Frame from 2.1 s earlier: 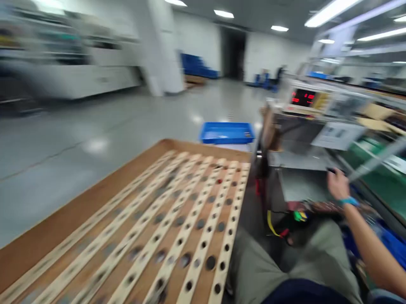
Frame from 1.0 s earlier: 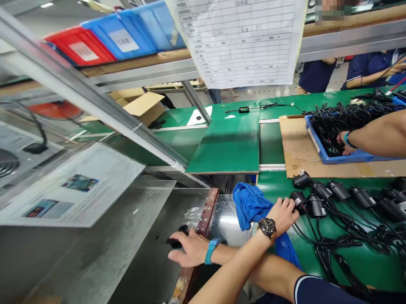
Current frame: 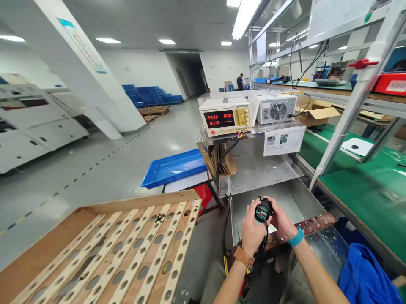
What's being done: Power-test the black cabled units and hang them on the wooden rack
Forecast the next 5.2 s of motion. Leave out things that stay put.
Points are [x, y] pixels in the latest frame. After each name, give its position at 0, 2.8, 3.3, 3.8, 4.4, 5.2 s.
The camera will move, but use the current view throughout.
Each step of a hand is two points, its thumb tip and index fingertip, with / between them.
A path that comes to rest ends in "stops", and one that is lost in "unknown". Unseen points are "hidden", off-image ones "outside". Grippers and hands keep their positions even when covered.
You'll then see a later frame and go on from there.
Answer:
black cylindrical unit with cable: [262, 213] [266, 209] [265, 206] [265, 205] [265, 200] [266, 200]
left hand: [268, 217]/[261, 201] [263, 218]/[262, 222] [263, 217]/[262, 222] [264, 218]/[261, 224] [267, 206]/[262, 197] [270, 203]/[266, 195]
right hand: [273, 200]/[265, 199] [264, 207]/[265, 204] [263, 206]/[265, 204] unknown

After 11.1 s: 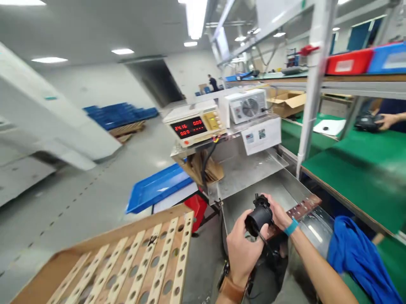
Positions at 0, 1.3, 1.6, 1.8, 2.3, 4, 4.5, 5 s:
black cylindrical unit with cable: [258, 220] [248, 197] [249, 201] [248, 205] [252, 204] [255, 204] [254, 203] [255, 198]
left hand: [262, 226]/[252, 212] [281, 240]/[281, 235] [252, 246]/[259, 233] [239, 224]/[244, 218] [250, 210]/[250, 213] [251, 214]/[251, 220] [246, 202]/[246, 203] [259, 203]/[255, 194]

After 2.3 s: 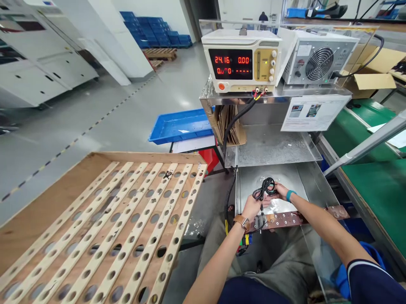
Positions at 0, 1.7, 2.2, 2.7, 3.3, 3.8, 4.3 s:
black cylindrical unit with cable: [270, 187] [272, 188] [270, 186] [275, 183] stops
left hand: [269, 196]/[267, 198] [267, 199]/[264, 203] [265, 184]/[264, 184] [278, 190]/[276, 179] [283, 188]/[280, 180] stops
right hand: [267, 188]/[268, 185] [269, 187]/[269, 184] [268, 183]/[268, 181] [278, 174]/[270, 184] [282, 174]/[276, 186] stops

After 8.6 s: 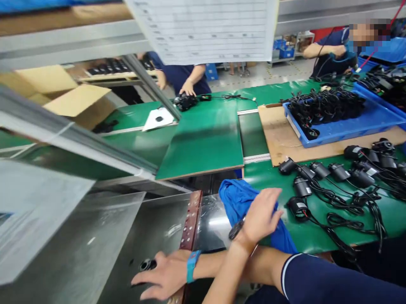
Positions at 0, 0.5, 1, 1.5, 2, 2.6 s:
black cylindrical unit with cable: [298, 208] [309, 213] outside outside outside outside
black plastic pump head: [147, 267] [150, 263] [116, 302] outside outside outside
left hand: [278, 211]/[283, 196] [306, 225]/[313, 213] outside outside outside outside

